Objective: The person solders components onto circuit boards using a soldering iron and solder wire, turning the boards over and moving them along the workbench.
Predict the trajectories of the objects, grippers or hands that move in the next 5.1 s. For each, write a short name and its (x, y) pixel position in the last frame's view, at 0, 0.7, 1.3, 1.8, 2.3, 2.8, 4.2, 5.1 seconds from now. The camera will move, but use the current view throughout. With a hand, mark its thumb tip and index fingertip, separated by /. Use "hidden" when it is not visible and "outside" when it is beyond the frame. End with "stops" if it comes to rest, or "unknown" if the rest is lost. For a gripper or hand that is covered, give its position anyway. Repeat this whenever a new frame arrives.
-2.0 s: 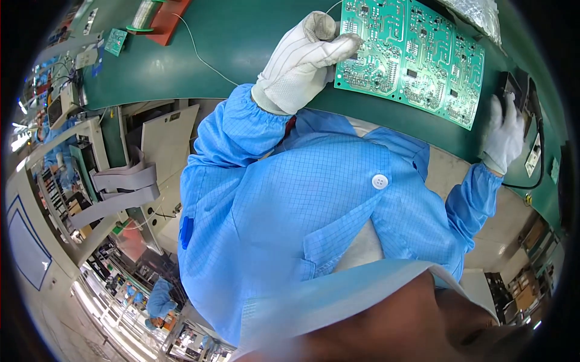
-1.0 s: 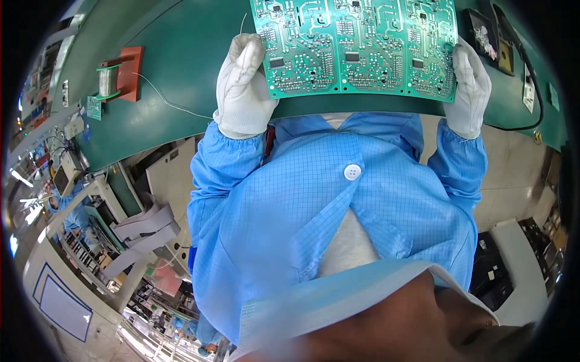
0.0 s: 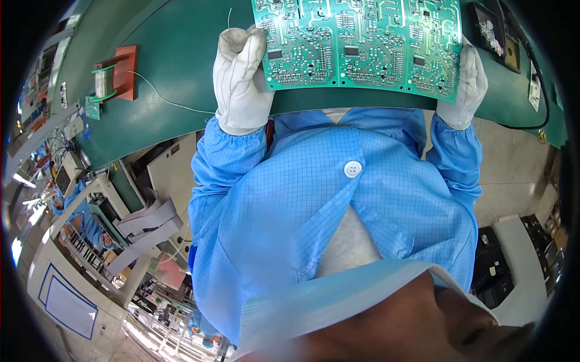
green and white circuit board panel: (367, 36) (364, 40) (364, 41) (362, 43) (362, 43) (363, 42) (377, 21) (371, 29)
solder wire: (188, 108) (191, 109) (194, 110) (193, 109) (192, 109) (191, 110) (180, 118) (186, 105)
left hand: (259, 46)/(251, 41) (258, 43)/(250, 43) (260, 44)/(252, 46) (262, 44)/(252, 48) (261, 45)/(248, 50) (263, 49)/(248, 53) (259, 40)/(253, 45) (247, 27)/(239, 21)
right hand: (451, 56)/(461, 33) (445, 57)/(462, 40) (446, 57)/(461, 39) (446, 57)/(462, 45) (455, 59)/(458, 41) (465, 61)/(456, 40) (465, 59)/(469, 41) (449, 55)/(457, 33)

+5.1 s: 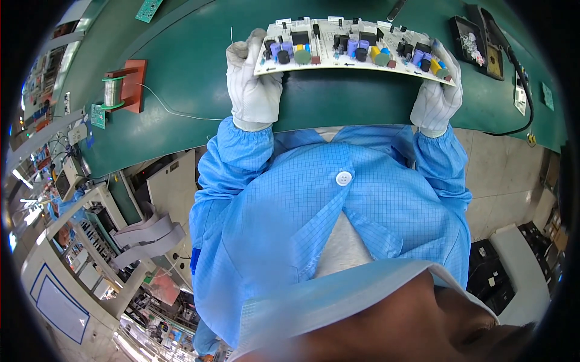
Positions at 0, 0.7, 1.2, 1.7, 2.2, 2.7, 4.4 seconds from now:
green and white circuit board panel: (357, 50) (362, 58) (364, 68) (388, 70) (395, 85) (410, 74) outside
left hand: (251, 49)/(243, 44) (268, 55)/(264, 38) (287, 70)/(253, 46) (344, 107)/(275, 70) (346, 118)/(290, 72) (277, 51)/(262, 47) (118, 30)/(117, 24)
right hand: (428, 67)/(435, 46) (444, 74)/(445, 43) (430, 58)/(431, 39) (426, 57)/(435, 37) (428, 68)/(424, 40) (427, 63)/(424, 37) (361, 78)/(364, 69)

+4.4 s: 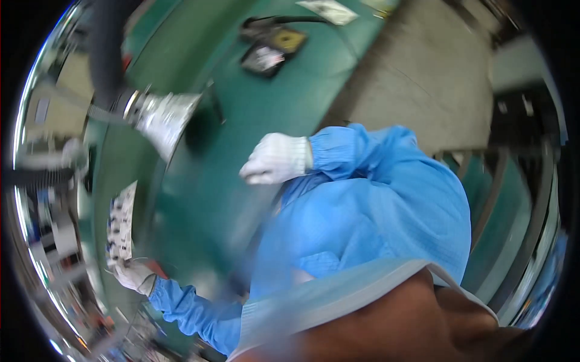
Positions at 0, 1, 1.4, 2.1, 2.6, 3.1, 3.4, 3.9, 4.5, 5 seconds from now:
green and white circuit board panel: (121, 224) (123, 174) stops
green and white circuit board panel: hidden hidden hidden hidden (482, 27) (222, 164) (228, 167) (217, 167) (220, 156) (223, 159)
soldering iron: (276, 20) (276, 20) (276, 20) (276, 20) (276, 20) (276, 20) (276, 20) (280, 7) (280, 52) (259, 89)
solder wire: hidden (173, 211) (175, 213) (180, 215) (186, 213) (197, 295) (203, 271) (185, 271) (190, 212) (194, 210)
left hand: (123, 257)/(118, 254) (140, 184)/(143, 181) (138, 186)/(143, 182) (130, 195)/(139, 189) (138, 193)/(144, 186) (182, 233)/(200, 219) (215, 202)/(209, 195) (193, 202)/(200, 197) (235, 141)/(227, 143) (244, 147)/(233, 142)
right hand: (252, 176)/(249, 168) (540, 151)/(541, 155) (563, 180)/(561, 182) unknown

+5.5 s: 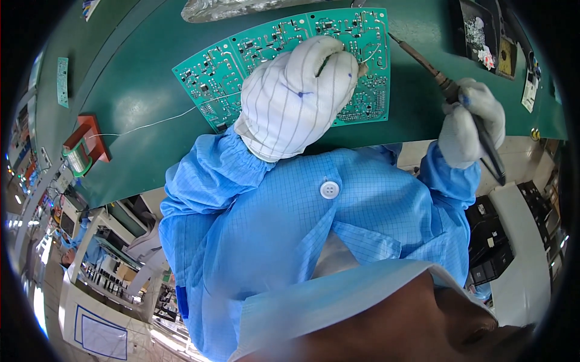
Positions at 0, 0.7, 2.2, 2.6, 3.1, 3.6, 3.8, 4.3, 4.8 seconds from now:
soldering iron: (450, 91) (444, 80) (444, 99) (496, 94) (482, 88) (440, 76) (440, 76) (441, 76) (405, 144)
solder wire: (179, 115) (184, 115) (187, 110) (185, 127) (175, 141) (176, 141) (176, 141) (176, 141) (180, 136)
left hand: (342, 75)/(344, 60) (341, 67)/(342, 53) (346, 71)/(350, 62) (333, 93)/(337, 81) (321, 101)/(318, 93) (309, 103)/(312, 97) (307, 107)/(311, 97) (300, 116)/(308, 103) (317, 113)/(323, 110)
right hand: (455, 104)/(464, 93) (451, 101)/(457, 84) (442, 114)/(453, 105) (498, 109)/(506, 104) (484, 101)/(493, 95) (442, 89)/(456, 84) (442, 87)/(456, 82) (443, 87)/(456, 81) (411, 145)/(415, 141)

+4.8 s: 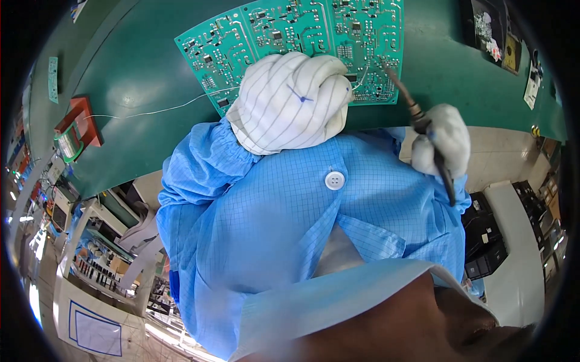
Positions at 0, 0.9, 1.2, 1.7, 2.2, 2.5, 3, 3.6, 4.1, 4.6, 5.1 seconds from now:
green and white circuit board panel: (295, 51) (298, 51) (291, 51) (279, 45) (268, 46) (267, 48) (268, 49) (271, 49) (271, 50) stops
soldering iron: (420, 122) (400, 125) (482, 102) (459, 64) (450, 67) (445, 64) (442, 69) (427, 33) (427, 29) (444, 43) (488, 76)
solder wire: (178, 107) (177, 108) (173, 112) (166, 114) (161, 115) (162, 118) (163, 122) (163, 125) (166, 126) (165, 126) (169, 122)
left hand: (327, 88)/(335, 84) (334, 85)/(338, 78) (330, 83)/(335, 80) (318, 77)/(316, 68) (307, 84)/(305, 78) (303, 82)/(301, 78) (305, 70)/(303, 59) (306, 65)/(303, 53) (307, 68)/(303, 61) (308, 70)/(304, 62) (315, 75)/(310, 69)
right hand: (422, 127)/(427, 122) (400, 136)/(409, 132) (472, 114)/(481, 111) (467, 84)/(477, 75) (448, 79)/(465, 78) (448, 77)/(461, 73) (440, 79)/(458, 78) (439, 61)/(441, 40) (445, 61)/(444, 39) (446, 67)/(450, 53) (483, 87)/(493, 87)

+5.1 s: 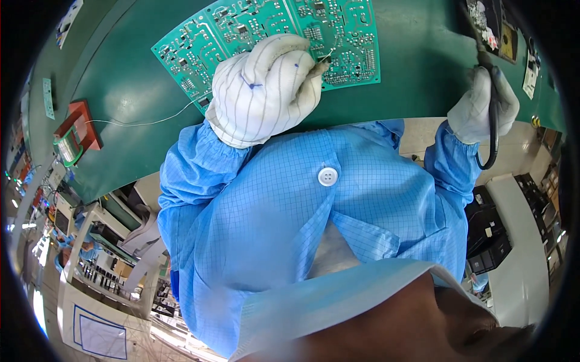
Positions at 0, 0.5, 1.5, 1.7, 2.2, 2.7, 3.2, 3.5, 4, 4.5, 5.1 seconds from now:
green and white circuit board panel: (270, 45) (277, 45) (275, 48) (270, 48) (268, 52) (268, 54) (268, 57) (268, 57) (279, 52) (309, 49) (309, 47)
soldering iron: (485, 62) (429, 111) (409, 116) (410, 112) (468, 61) (408, 96) (402, 81) (400, 78) (490, 68) (476, 58) (459, 51)
solder wire: (167, 119) (166, 110) (174, 118) (170, 122) (169, 127) (170, 128) (172, 131) (173, 129) (175, 124) (172, 118) (167, 129)
left hand: (313, 66)/(307, 60) (326, 81)/(336, 77) (318, 85)/(327, 77) (306, 95)/(308, 88) (302, 101)/(301, 96) (309, 97)/(313, 93) (310, 96)/(314, 93) (307, 96)/(311, 92) (317, 97)/(322, 91) (309, 109)/(318, 103) (293, 106)/(294, 104)
right hand: (481, 73)/(490, 72) (430, 117)/(442, 112) (405, 124)/(419, 122) (409, 117)/(420, 115) (461, 73)/(476, 73) (421, 120)/(424, 106) (425, 109)/(421, 88) (424, 107)/(418, 88) (477, 79)/(480, 75) (475, 68)/(484, 69) (461, 65)/(470, 62)

